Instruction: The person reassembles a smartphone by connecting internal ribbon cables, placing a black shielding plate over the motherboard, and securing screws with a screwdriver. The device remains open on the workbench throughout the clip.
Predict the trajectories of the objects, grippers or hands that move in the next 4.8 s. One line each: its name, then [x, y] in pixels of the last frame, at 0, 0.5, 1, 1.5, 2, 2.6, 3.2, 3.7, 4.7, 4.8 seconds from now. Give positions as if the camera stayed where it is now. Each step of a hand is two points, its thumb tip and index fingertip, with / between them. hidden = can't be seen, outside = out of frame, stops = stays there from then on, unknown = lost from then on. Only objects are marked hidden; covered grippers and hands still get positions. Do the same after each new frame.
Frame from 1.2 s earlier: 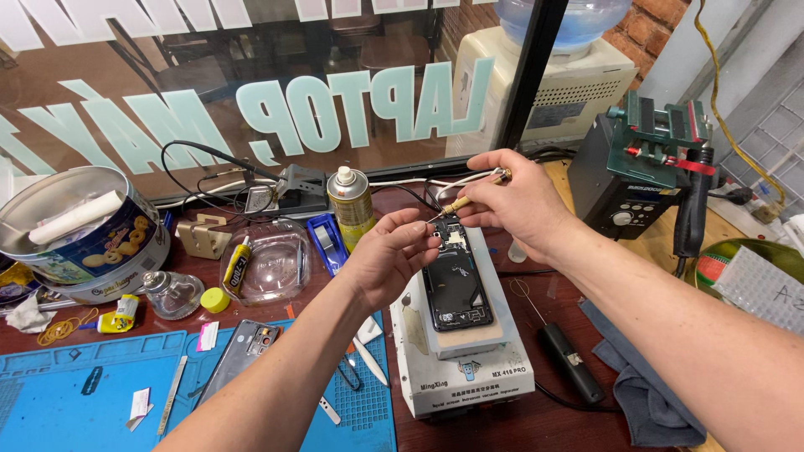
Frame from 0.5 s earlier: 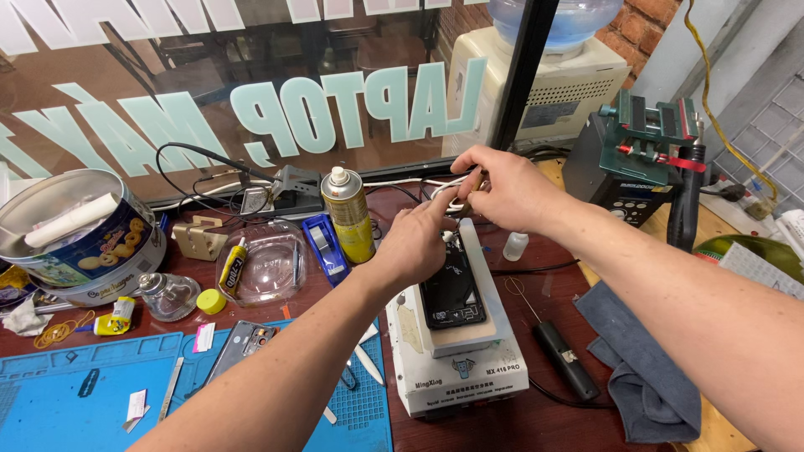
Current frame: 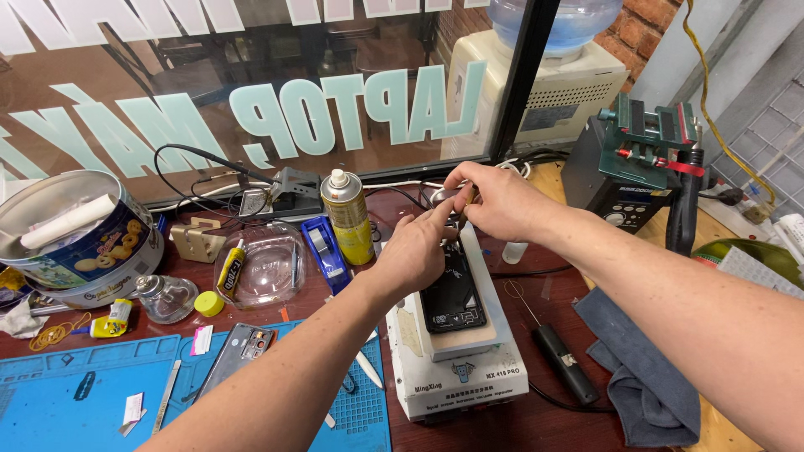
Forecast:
gold precision screwdriver: [464, 200] [460, 198] [460, 203] [460, 203] [458, 203] [503, 200] [504, 196] [479, 182] stops
left hand: [428, 250]/[456, 200] [432, 265]/[451, 246] [445, 257]/[445, 247] [453, 252]/[447, 242] [368, 260]/[366, 251] [404, 270]/[407, 265] [390, 246]/[386, 239] [420, 208]/[423, 204] [448, 212]/[453, 195] [439, 231]/[459, 192]
right hand: [469, 205]/[451, 189] [461, 209]/[455, 195] [455, 205]/[455, 183] [457, 205]/[454, 190] [448, 213]/[453, 172] [498, 197]/[510, 175] [498, 191]/[518, 160] [481, 178]/[496, 144] [479, 180]/[478, 143] [476, 184]/[470, 150]

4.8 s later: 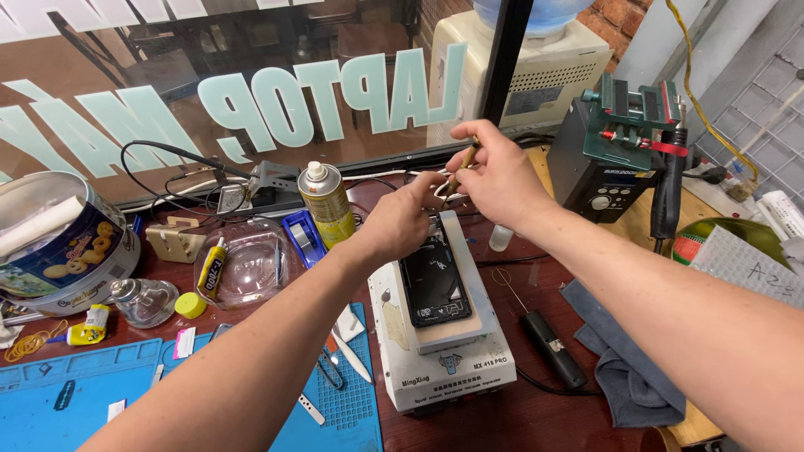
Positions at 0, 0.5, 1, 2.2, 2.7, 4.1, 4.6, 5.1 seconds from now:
gold precision screwdriver: [461, 167] [452, 177] [450, 178] [440, 179] [444, 179] [454, 178] [439, 180] [467, 218]
left hand: [424, 221]/[442, 180] [412, 223]/[446, 169] [443, 252]/[432, 230] [445, 244]/[436, 234] [384, 205]/[386, 181] [378, 214]/[378, 213] [384, 209]/[386, 207] [423, 247]/[424, 243]
right hand: [458, 171]/[452, 136] [450, 178]/[443, 148] [443, 179]/[438, 155] [434, 186]/[447, 167] [441, 187]/[451, 164] [445, 177]/[465, 125] [432, 181]/[446, 129] [462, 218]/[461, 181]

